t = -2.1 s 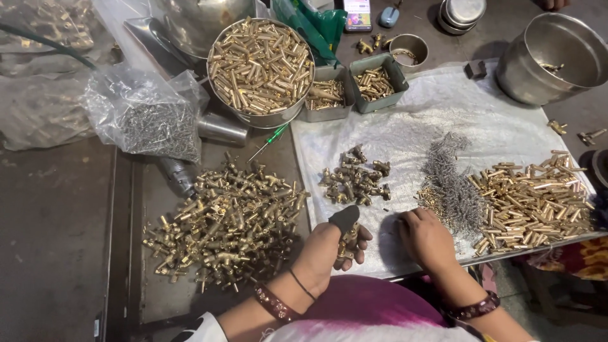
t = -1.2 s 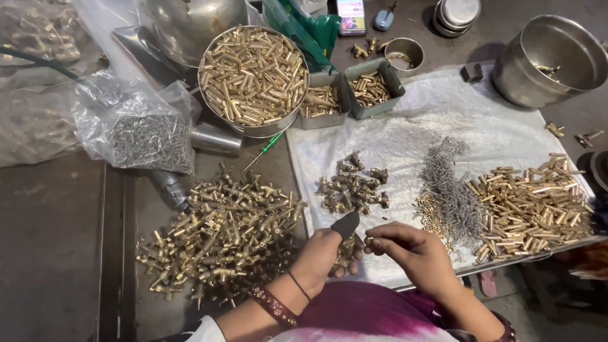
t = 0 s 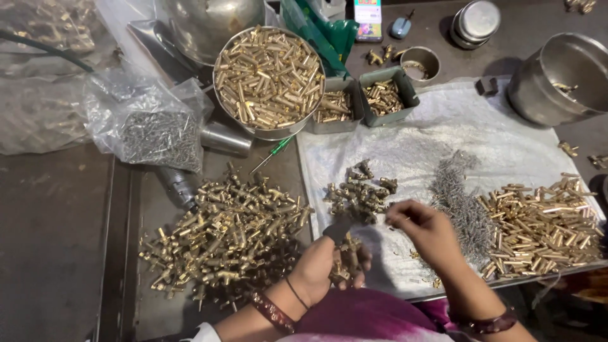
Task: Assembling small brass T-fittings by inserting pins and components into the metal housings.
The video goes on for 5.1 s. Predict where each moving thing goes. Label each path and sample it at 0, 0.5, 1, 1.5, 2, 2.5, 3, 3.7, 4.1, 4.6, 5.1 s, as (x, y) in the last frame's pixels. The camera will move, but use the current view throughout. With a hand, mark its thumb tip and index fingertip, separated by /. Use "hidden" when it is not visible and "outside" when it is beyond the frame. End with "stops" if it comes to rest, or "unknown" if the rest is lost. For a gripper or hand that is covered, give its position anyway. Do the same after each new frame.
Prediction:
brass T-fitting with flange: (347, 258) (340, 264) (341, 257) (342, 249) (347, 256) (350, 246) (358, 252) (355, 256) (347, 246) (344, 250) (337, 250)
left hand: (339, 219)/(364, 254) (346, 242)/(344, 259) (349, 257)/(360, 251) (350, 256)/(354, 232) (348, 266)/(355, 252) (348, 261)/(363, 247) (360, 266)/(368, 256) (360, 263)/(364, 249) (359, 253)/(363, 240) (354, 261)/(364, 251) (343, 262)/(352, 247)
right hand: (393, 219)/(389, 215) (388, 220)/(389, 201) (387, 235)/(382, 219) (393, 230)/(398, 205) (422, 238)/(420, 224) (377, 253)/(372, 246) (381, 255)/(381, 252) (372, 257)/(374, 246) (474, 219)/(477, 209) (482, 196)/(491, 190) (455, 189)/(453, 185)

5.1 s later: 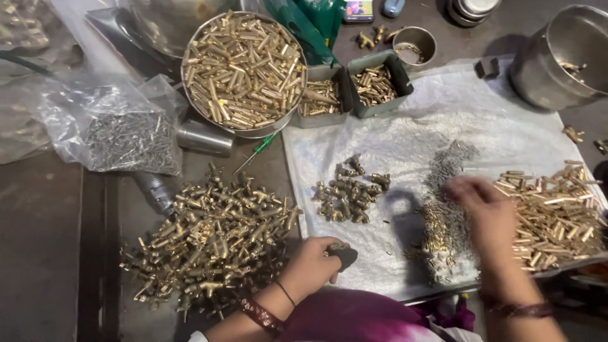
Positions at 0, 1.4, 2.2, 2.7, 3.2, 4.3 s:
brass T-fitting with flange: (332, 251) (348, 259) (333, 265) (329, 265) (329, 269) (198, 207)
left hand: (338, 263)/(347, 247) (347, 277)/(357, 272) (340, 244)/(351, 254) (328, 242)/(343, 250) (330, 249)/(340, 255) (243, 252)/(239, 222)
right hand: (456, 185)/(454, 180) (365, 260)/(355, 253) (392, 255)/(390, 246) (347, 261)/(346, 249) (343, 273)/(346, 264) (376, 231)/(375, 213)

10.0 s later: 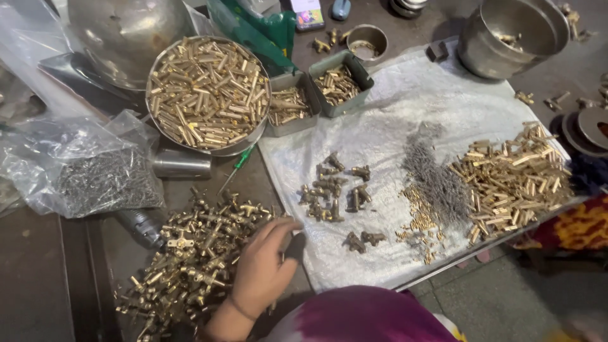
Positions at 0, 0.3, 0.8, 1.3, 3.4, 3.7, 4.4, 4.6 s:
yellow earbud case: hidden (413, 261) (395, 266) (394, 270) (396, 270) (397, 268) (404, 271) (402, 271)
left hand: (288, 256)/(298, 226) (378, 277)/(406, 237) (393, 279)/(396, 256) (396, 284)/(393, 250) outside/(306, 338) unknown
right hand: (543, 323)/(554, 297) (429, 255)/(416, 237) (414, 272)/(409, 254) (415, 269)/(410, 252) (409, 266)/(402, 248) (411, 265)/(405, 247) (416, 268)/(409, 250) (416, 269)/(411, 251)

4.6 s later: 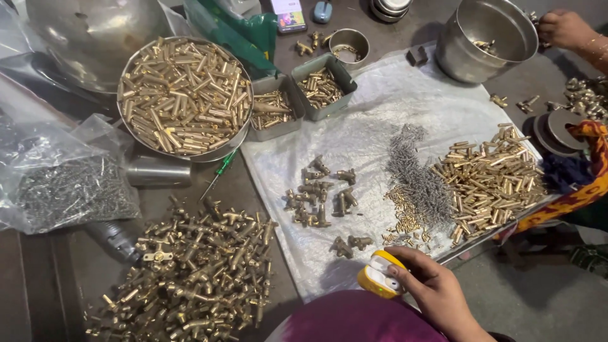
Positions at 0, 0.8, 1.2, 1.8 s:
yellow earbud case: (382, 274) (378, 273) (381, 266) (365, 276)
left hand: (179, 163)/(190, 135) outside/(315, 172) outside/(354, 207) (359, 296)/(355, 236)
right hand: (396, 271)/(390, 253) (393, 270)/(387, 252) (397, 264)/(391, 244) (377, 282)/(374, 257)

